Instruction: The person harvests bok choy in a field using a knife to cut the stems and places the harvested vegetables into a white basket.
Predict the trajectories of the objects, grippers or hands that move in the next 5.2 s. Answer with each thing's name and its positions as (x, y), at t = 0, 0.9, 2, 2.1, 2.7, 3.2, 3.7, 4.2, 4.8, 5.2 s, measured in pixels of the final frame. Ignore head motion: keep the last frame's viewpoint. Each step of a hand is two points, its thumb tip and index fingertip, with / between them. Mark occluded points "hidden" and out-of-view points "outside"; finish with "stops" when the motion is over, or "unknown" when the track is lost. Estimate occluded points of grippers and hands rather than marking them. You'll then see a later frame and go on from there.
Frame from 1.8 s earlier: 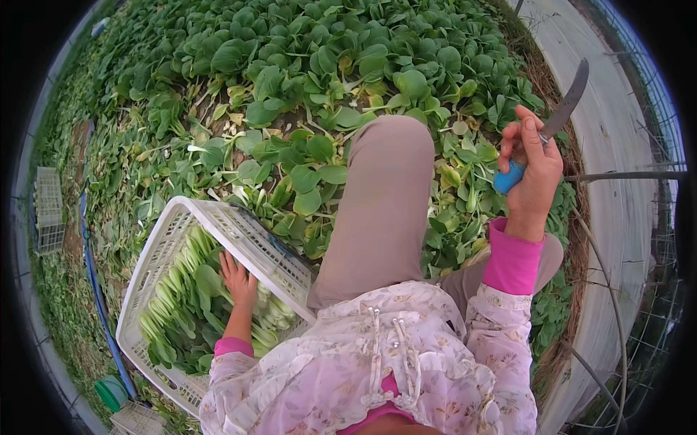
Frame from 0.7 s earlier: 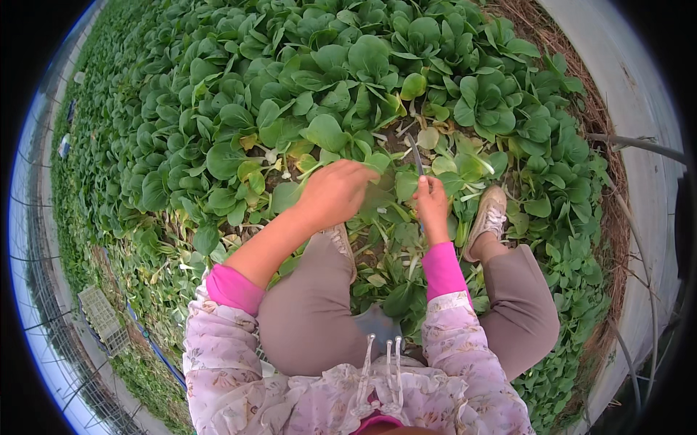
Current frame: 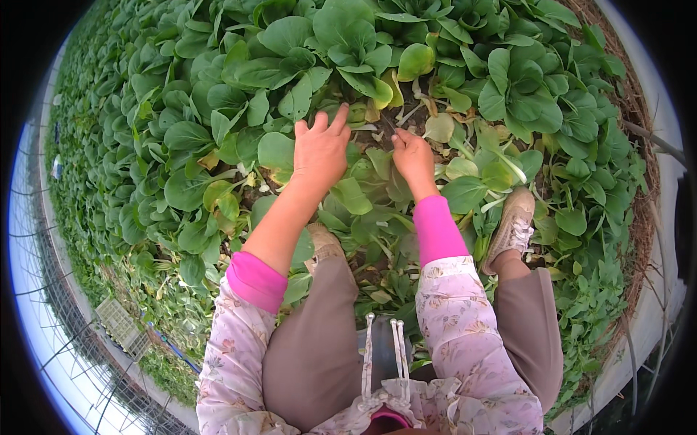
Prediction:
curved knife with blue handle: (395, 135) (375, 139) (478, 225) (476, 218) (430, 192) (407, 186) (381, 181) (376, 172) (370, 161) (368, 156)
bunch of bok choy: (323, 113) (331, 127) (440, 225) (430, 223) (354, 230) (384, 189) (312, 190) (318, 191) (336, 174) (331, 173)
left hand: (336, 147)/(339, 131) (333, 146)/(329, 144) (441, 256)/(434, 198) (443, 255)/(437, 201) (344, 237)/(351, 225) (365, 199)/(374, 170) (304, 202)/(304, 184) (311, 206)/(314, 174) (322, 188)/(321, 170) (320, 190)/(314, 168)
right hand: (394, 137)/(396, 129) (383, 151)/(381, 150) (436, 234)/(455, 198) (451, 221)/(445, 193) (434, 203)/(432, 190) (374, 203)/(373, 189) (384, 197)/(379, 178) (379, 203)/(374, 190) (372, 166)/(376, 164) (365, 156)/(366, 155)

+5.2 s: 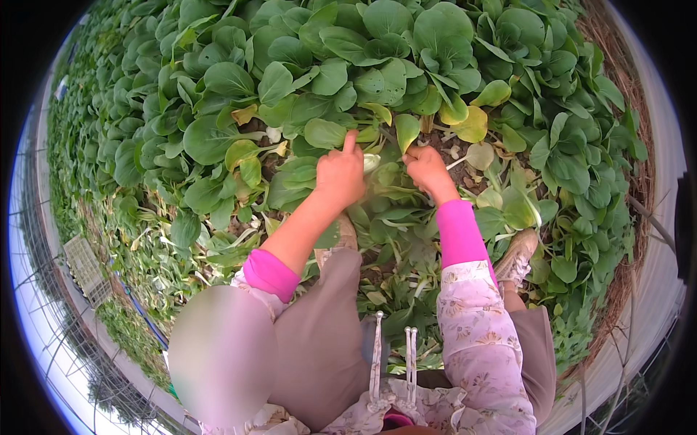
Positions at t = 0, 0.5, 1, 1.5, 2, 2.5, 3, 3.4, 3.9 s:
curved knife with blue handle: (405, 159) (408, 168) (454, 201) (415, 182) (472, 174) (452, 145) (453, 130) (459, 134) (435, 128)
bunch of bok choy: (364, 164) (346, 167) (337, 256) (333, 208) (484, 91) (413, 110) (403, 117) (399, 100) (395, 92)
left hand: (350, 178)/(350, 155) (351, 183)/(343, 157) (356, 277)/(362, 227) (349, 230)/(347, 172) (459, 102)/(475, 76) (391, 111)/(410, 87) (377, 117)/(397, 95) (377, 106)/(386, 85) (375, 95)/(377, 78)
right hand: (404, 158)/(403, 157) (410, 177)/(410, 164) (405, 219)/(438, 176) (419, 192)/(421, 175) (462, 184)/(469, 174) (452, 164)/(456, 148) (453, 120)/(453, 110) (459, 125)/(455, 116) (433, 115)/(431, 120)

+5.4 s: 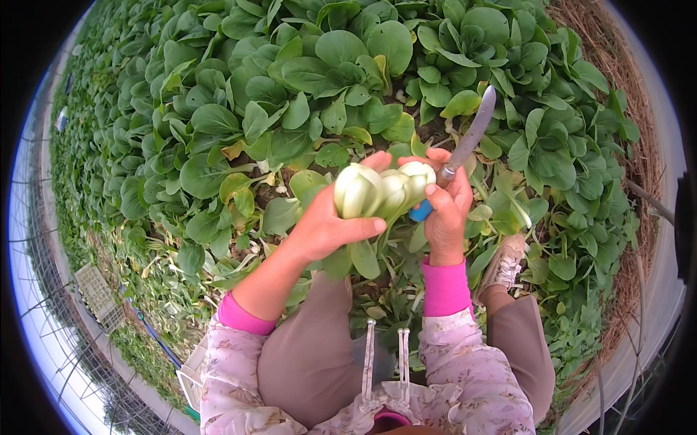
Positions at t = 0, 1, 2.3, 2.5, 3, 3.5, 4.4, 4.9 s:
curved knife with blue handle: (452, 165) (456, 157) (390, 119) (391, 124) (388, 136) (402, 146) (456, 189) (418, 158)
bunch of bok choy: (376, 194) (367, 205) (341, 131) (342, 133) (341, 134) (344, 146) (382, 215) (324, 188)
left hand: (382, 223)/(375, 152) (365, 221)/(391, 171) (327, 140)/(325, 108) (329, 145)/(331, 109) (335, 142)/(334, 117) (343, 163)/(339, 120) (385, 265)/(372, 169) (322, 223)/(313, 142)
right hand: (432, 183)/(435, 149) (435, 180)/(437, 155) (390, 123)/(388, 120) (391, 117)/(387, 117) (384, 122)/(383, 122) (397, 133)/(399, 121) (412, 210)/(436, 170) (420, 175)/(410, 165)

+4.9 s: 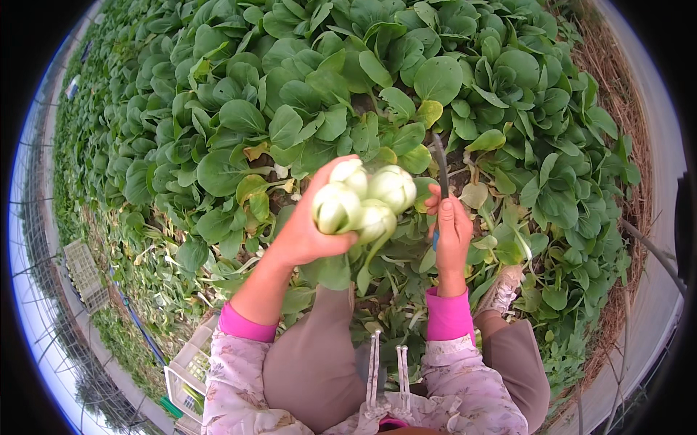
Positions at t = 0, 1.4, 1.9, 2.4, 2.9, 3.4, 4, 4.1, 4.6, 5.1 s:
curved knife with blue handle: (443, 187) (401, 163) (400, 165) (387, 157) (435, 187) (430, 168) (483, 222) (473, 219) (398, 186) (372, 153)
bunch of bok choy: (359, 207) (362, 169) (363, 169) (356, 165) (361, 199) (363, 217) (408, 238) (404, 238) (324, 218) (341, 212)
left hand: (354, 241)/(352, 159) (344, 178)/(343, 153) (345, 180)/(343, 149) (344, 176)/(339, 156) (347, 220)/(356, 174) (352, 243)/(365, 193) (397, 282)/(402, 206) (392, 280)/(399, 205) (325, 249)/(318, 178) (327, 235)/(346, 172)
right hand: (444, 204)/(433, 193) (401, 168)/(404, 176) (399, 170)/(401, 177) (381, 156)/(382, 154) (416, 187)/(423, 179) (404, 167)/(417, 157) (447, 218)/(461, 207) (439, 219)/(452, 208) (407, 195)/(397, 194) (375, 159)/(374, 157)

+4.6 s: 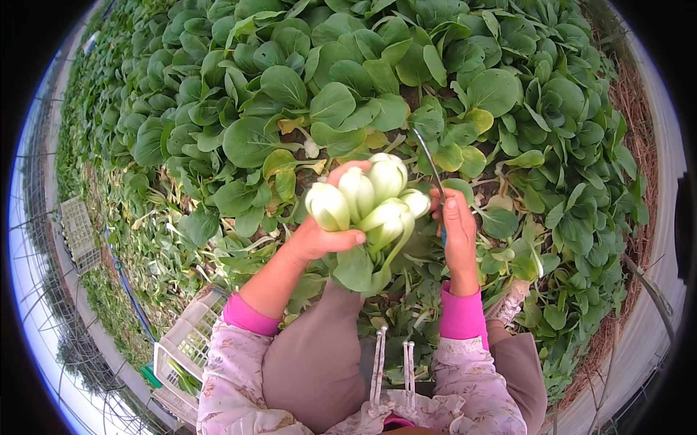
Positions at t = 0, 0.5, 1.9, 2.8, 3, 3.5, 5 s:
curved knife with blue handle: (439, 187) (408, 148) hidden (545, 351) outside (166, 423) (179, 407)
bunch of bok choy: (367, 209) (385, 201) (336, 154) (210, 360) (183, 383) (208, 391) (221, 403)
left hand: (366, 242)/(363, 165) (364, 227)/(391, 164) (327, 179)/(325, 138) (200, 354)/(196, 276) (169, 380)/(151, 318) (181, 403)/(169, 374) (223, 391)/(240, 393)
right hand: (449, 198)/(435, 194) (410, 154)/(408, 151) (378, 151)/(380, 143) (459, 369)/(522, 239) outside/(323, 389) (157, 410)/(150, 374) (169, 404)/(174, 388)

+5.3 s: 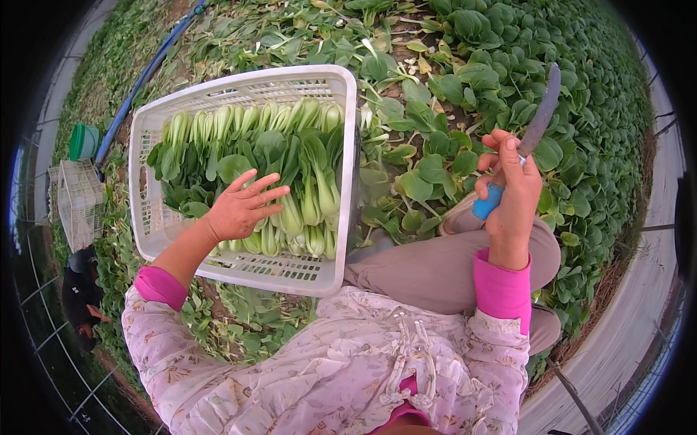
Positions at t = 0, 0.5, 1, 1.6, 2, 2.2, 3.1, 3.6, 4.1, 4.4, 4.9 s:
curved knife with blue handle: (523, 152) (619, 234) (538, 189) (515, 154) (515, 156) (518, 156) (503, 151) (545, 174) (532, 156) (525, 150) (518, 139)
single bok choy: hidden hidden hidden (554, 123) (554, 123) (551, 120) (532, 116) (566, 152) (559, 150) (566, 138) (538, 116)
left hand: (261, 215)/(282, 204) (307, 197)/(310, 169) (287, 166)/(282, 146) (536, 160)/(545, 160) (532, 132)/(534, 133) (529, 133)/(532, 132) (504, 114)/(505, 112) (523, 152)/(529, 150) (523, 158)/(530, 147) (531, 133)/(538, 131) (504, 110)/(513, 106)
right hand: (510, 137)/(493, 134) (618, 215)/(612, 210) (537, 189)/(532, 192) (512, 155)/(511, 152) (515, 159)/(513, 156) (517, 161)/(516, 158) (509, 142)/(505, 141) (547, 171)/(542, 170) (533, 161)/(528, 157) (523, 151)/(520, 148) (515, 143)/(514, 141)

